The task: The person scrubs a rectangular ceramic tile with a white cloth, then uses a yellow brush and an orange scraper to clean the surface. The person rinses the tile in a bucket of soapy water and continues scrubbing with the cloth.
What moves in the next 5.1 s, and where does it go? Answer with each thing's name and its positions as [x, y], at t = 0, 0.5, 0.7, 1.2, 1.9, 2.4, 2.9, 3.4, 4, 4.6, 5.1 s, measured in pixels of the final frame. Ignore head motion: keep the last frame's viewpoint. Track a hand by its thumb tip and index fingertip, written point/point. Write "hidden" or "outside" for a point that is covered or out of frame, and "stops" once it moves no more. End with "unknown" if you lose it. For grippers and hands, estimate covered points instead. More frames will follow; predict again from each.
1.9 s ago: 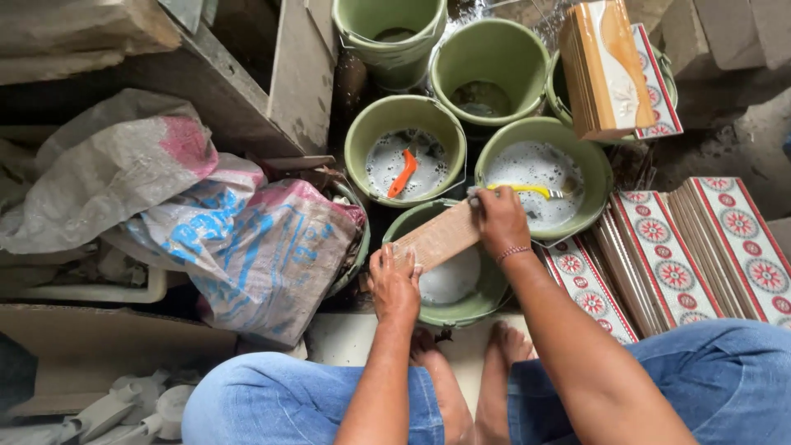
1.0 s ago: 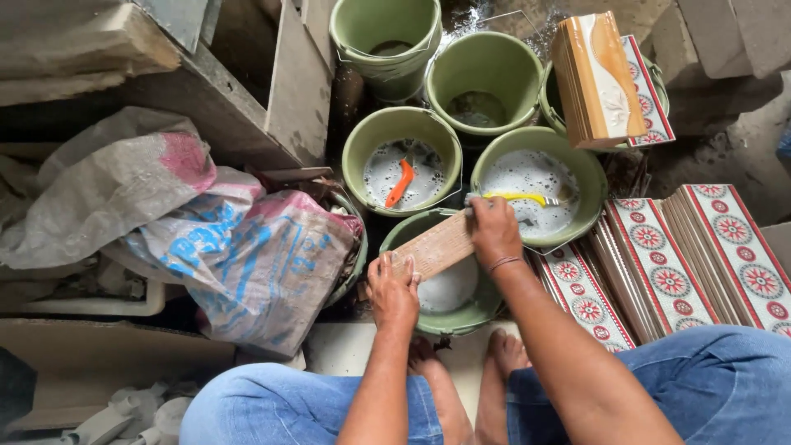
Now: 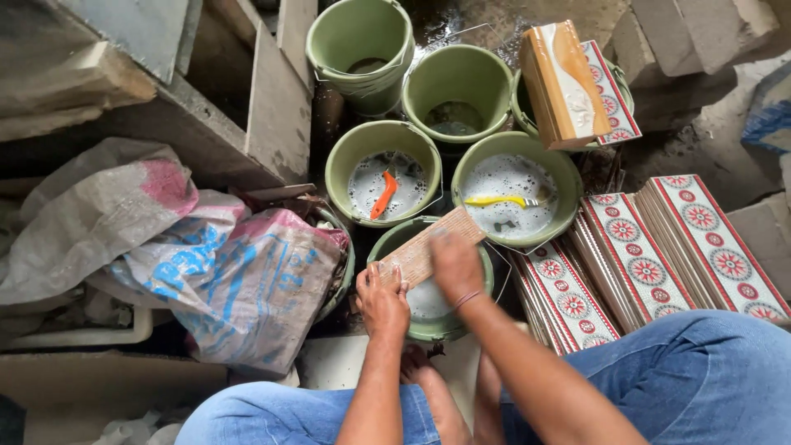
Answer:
small grey-white scrubbing cloth: [439, 236] [418, 257] [450, 229] [445, 238] [421, 250] [397, 256] [394, 256] [399, 248] [455, 212] [391, 261] [399, 266]
left hand: [406, 288]/[400, 272] [405, 289]/[399, 272] [404, 288]/[398, 272] [404, 286]/[398, 271] [406, 286]/[399, 270] [403, 292]/[399, 277] [405, 288]/[398, 273] [404, 292]/[399, 274] [409, 288]/[398, 273] [399, 285]/[374, 259] [400, 292]/[388, 271]
right hand: [436, 249]/[432, 247] [420, 268]/[415, 267] [454, 242]/[447, 239] [455, 250]/[446, 248] [423, 267]/[416, 264] [399, 271]/[392, 264] [399, 269]/[390, 264] [404, 260]/[398, 255] [459, 224]/[454, 212] [400, 272]/[385, 266] [406, 277]/[397, 272]

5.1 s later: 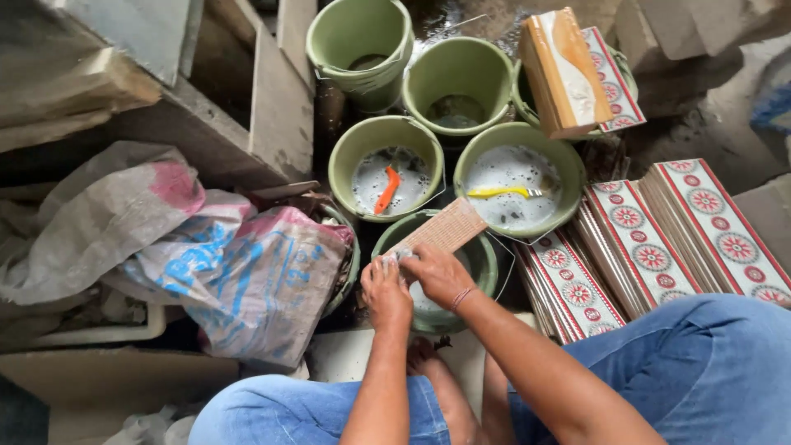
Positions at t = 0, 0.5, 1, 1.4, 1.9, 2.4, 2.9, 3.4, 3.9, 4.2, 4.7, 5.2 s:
small grey-white scrubbing cloth: [404, 257] [437, 244] [462, 231] [457, 234] [508, 195] [521, 188] [468, 267] [454, 244] [439, 221] [416, 237] [404, 256] [415, 234]
left hand: [405, 283]/[394, 263] [410, 280]/[394, 264] [410, 280]/[395, 264] [410, 282]/[395, 264] [446, 244]/[426, 227] [408, 236]/[405, 236] [427, 257]/[436, 258] [417, 279]/[403, 253] [424, 280]/[405, 256] [423, 283]/[406, 259] [419, 283]/[407, 267] [423, 285]/[406, 265]
right hand: [411, 268]/[402, 262] [446, 255]/[438, 252] [469, 251]/[463, 238] [465, 250]/[460, 242] [505, 203]/[510, 190] [514, 192]/[524, 177] [471, 279]/[465, 271] [442, 301]/[443, 302] [439, 250]/[443, 228] [417, 253]/[421, 244] [412, 262]/[413, 255] [429, 239]/[431, 239]

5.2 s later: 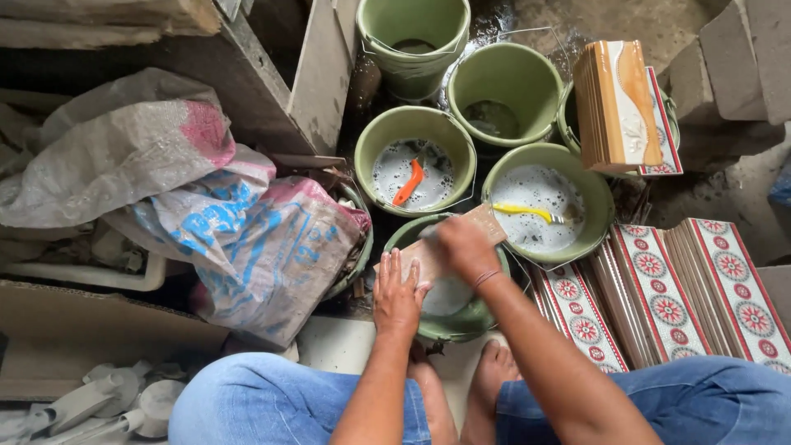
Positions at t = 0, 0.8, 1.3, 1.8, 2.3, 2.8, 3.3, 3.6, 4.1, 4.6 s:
small grey-white scrubbing cloth: [433, 234] [422, 245] [474, 214] [486, 212] [490, 226] [479, 233] [484, 232] [436, 263] [474, 248] [491, 235]
right hand: [446, 242]/[448, 242] [429, 249]/[428, 246] [481, 223]/[483, 218] [490, 223]/[496, 220] [489, 232]/[484, 225] [465, 237]/[487, 213] [480, 234]/[487, 228] [440, 268]/[436, 267] [477, 253]/[476, 250] [492, 242]/[495, 239]

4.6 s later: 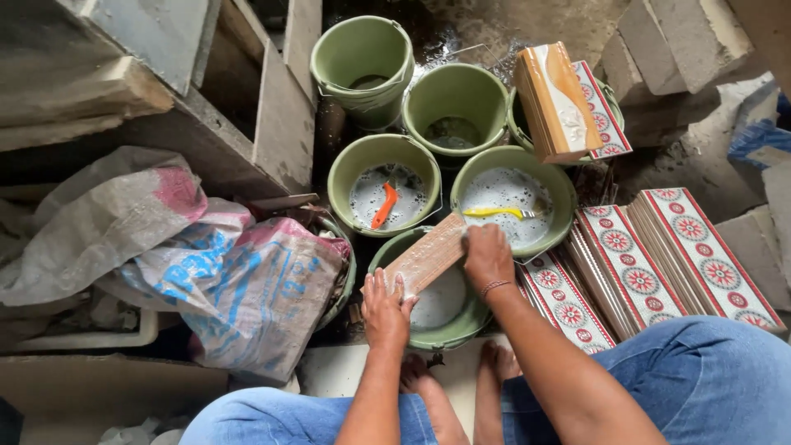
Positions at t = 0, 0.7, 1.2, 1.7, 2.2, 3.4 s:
small grey-white scrubbing cloth: [466, 237] [406, 284] [424, 268] [456, 240] [461, 224] [422, 235]
right hand: [468, 243]/[471, 240] [411, 290]/[410, 287] [425, 270]/[422, 271] [462, 245]/[461, 248] [464, 225]/[464, 223] [426, 243]/[428, 246]

